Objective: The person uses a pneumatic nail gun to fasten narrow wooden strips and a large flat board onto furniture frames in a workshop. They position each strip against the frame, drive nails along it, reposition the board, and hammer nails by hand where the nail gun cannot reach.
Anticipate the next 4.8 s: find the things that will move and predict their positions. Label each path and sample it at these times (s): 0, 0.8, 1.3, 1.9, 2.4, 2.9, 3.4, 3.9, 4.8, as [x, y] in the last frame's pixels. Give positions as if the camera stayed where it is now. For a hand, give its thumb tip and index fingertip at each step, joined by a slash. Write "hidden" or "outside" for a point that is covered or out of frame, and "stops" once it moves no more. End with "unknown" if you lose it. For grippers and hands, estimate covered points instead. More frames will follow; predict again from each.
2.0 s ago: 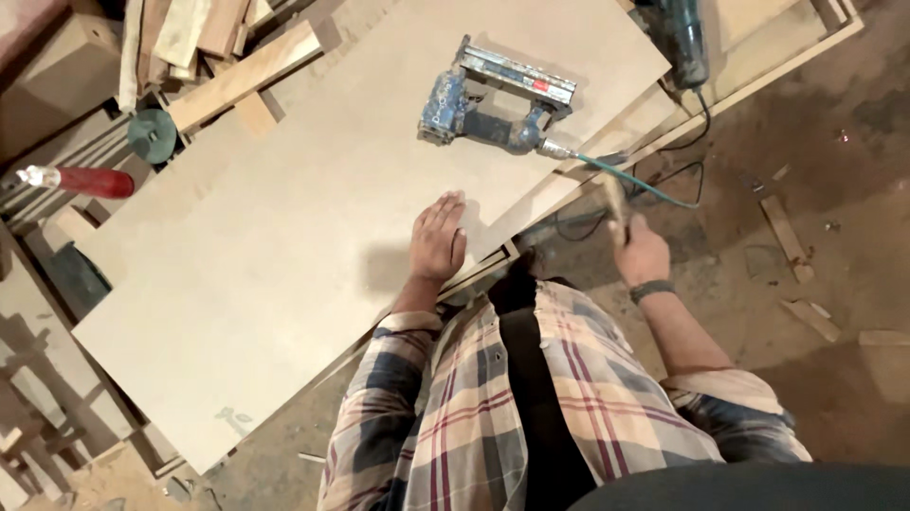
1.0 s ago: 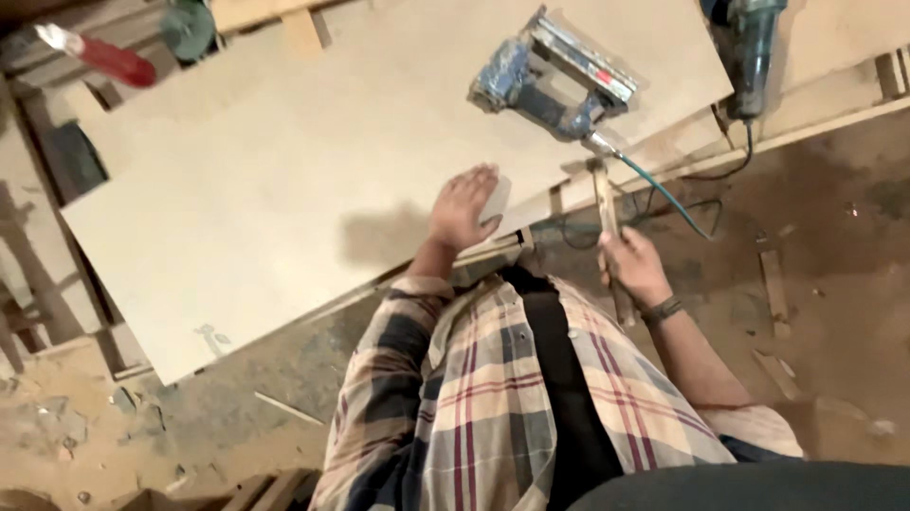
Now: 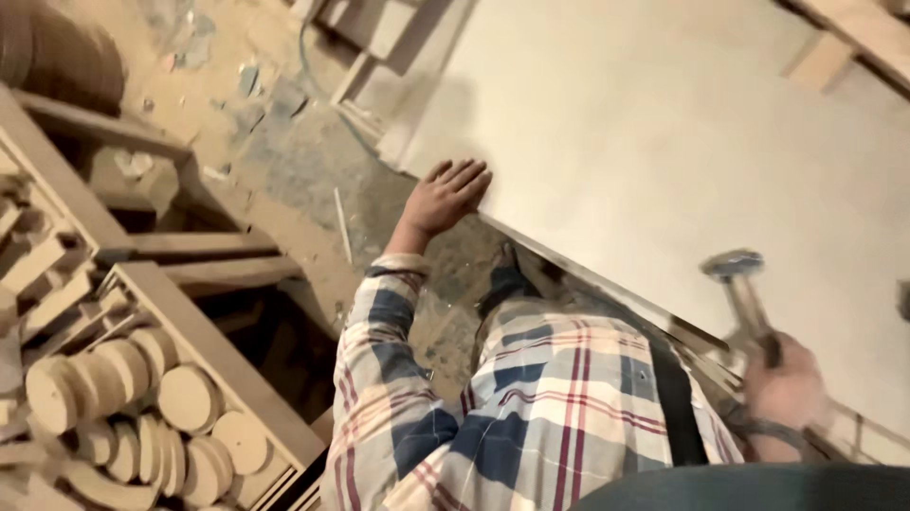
narrow pinkish wooden strip: hidden [440, 79] [401, 81] [504, 127] [513, 123] [508, 170] [528, 160] [529, 152] [549, 130]
left hand: [475, 208]/[488, 171] [425, 157]/[395, 127] [388, 200]/[355, 172] [462, 222]/[449, 200] [480, 220]/[481, 211] [483, 242]/[475, 244] [501, 235]/[490, 229] [495, 244]/[491, 184] [508, 237]/[537, 204]
right hand: [753, 347]/[773, 343] [628, 262]/[657, 238] [628, 263]/[658, 240] [639, 247]/[655, 225] [624, 281]/[622, 270] outside [592, 425]/[584, 418] [561, 396]/[568, 377] [538, 364]/[550, 343]

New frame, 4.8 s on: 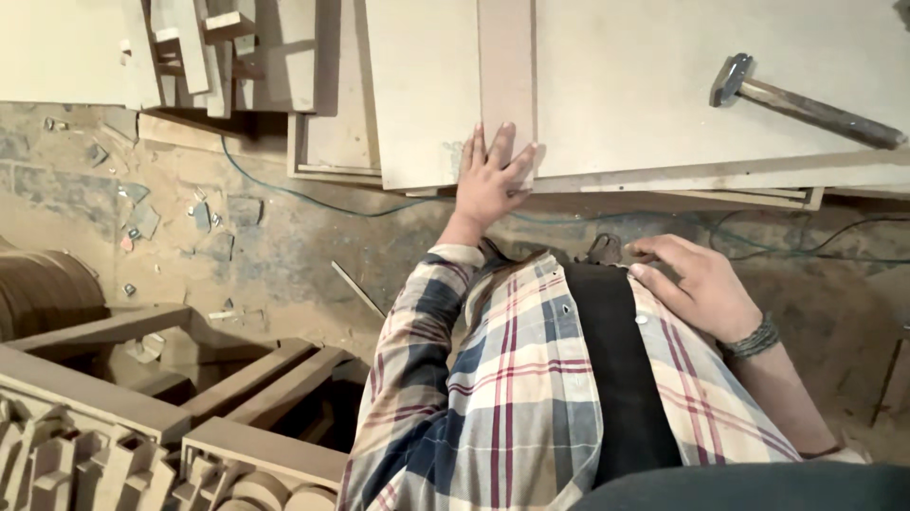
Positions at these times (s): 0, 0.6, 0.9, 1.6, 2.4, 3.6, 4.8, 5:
blue pneumatic nail gun: outside outside outside outside [637, 137] [567, 137] [570, 39] [574, 27]
narrow pinkish wooden strip: [506, 74] [503, 75] [504, 59] [511, 47] [507, 45] [508, 43] [504, 33] [500, 39]
left hand: [525, 192]/[535, 145] [524, 196]/[516, 132] [517, 198]/[490, 113] [514, 181]/[486, 104] [512, 187]/[508, 102] [514, 187]/[508, 100] [513, 183]/[503, 106] [511, 99]/[495, 55]
right hand: [637, 271]/[634, 247] [609, 273]/[611, 250] [713, 238]/[716, 216] outside [662, 137]/[677, 151] [599, 155]/[630, 132] [579, 47]/[607, 58] [574, 32]/[602, 48]

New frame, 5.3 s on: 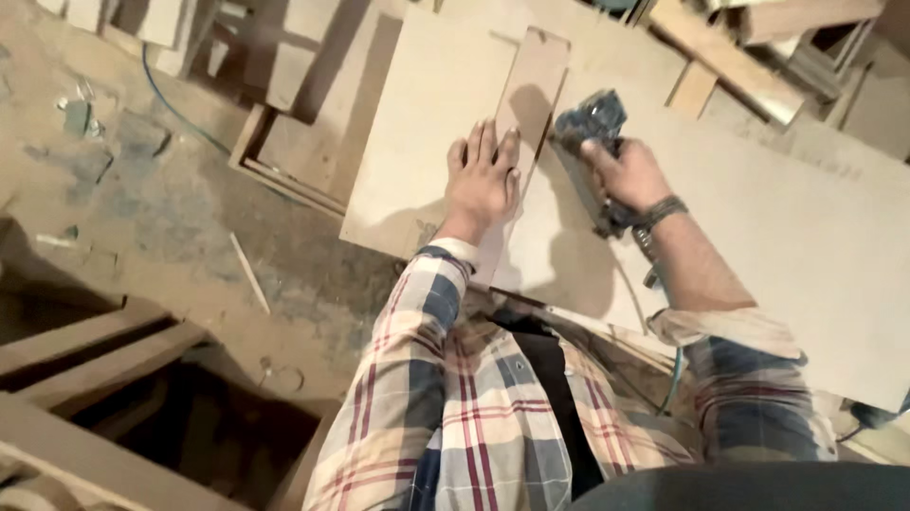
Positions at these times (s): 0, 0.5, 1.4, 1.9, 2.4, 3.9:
blue pneumatic nail gun: [594, 149] [598, 134] [582, 246] [727, 331] [765, 305] [730, 315]
narrow pinkish wooden strip: [518, 142] [523, 139] [513, 143] [520, 168] [608, 215] [614, 227]
left hand: [514, 173]/[511, 128] [514, 175]/[511, 130] [516, 179]/[504, 126] [512, 245]/[504, 184] [605, 271]/[593, 217] [607, 287]/[602, 244]
right hand: [587, 147]/[600, 176] [592, 126]/[602, 156] [570, 267]/[597, 259] [716, 334]/[723, 354] [738, 316]/[763, 328] [687, 323]/[740, 309]

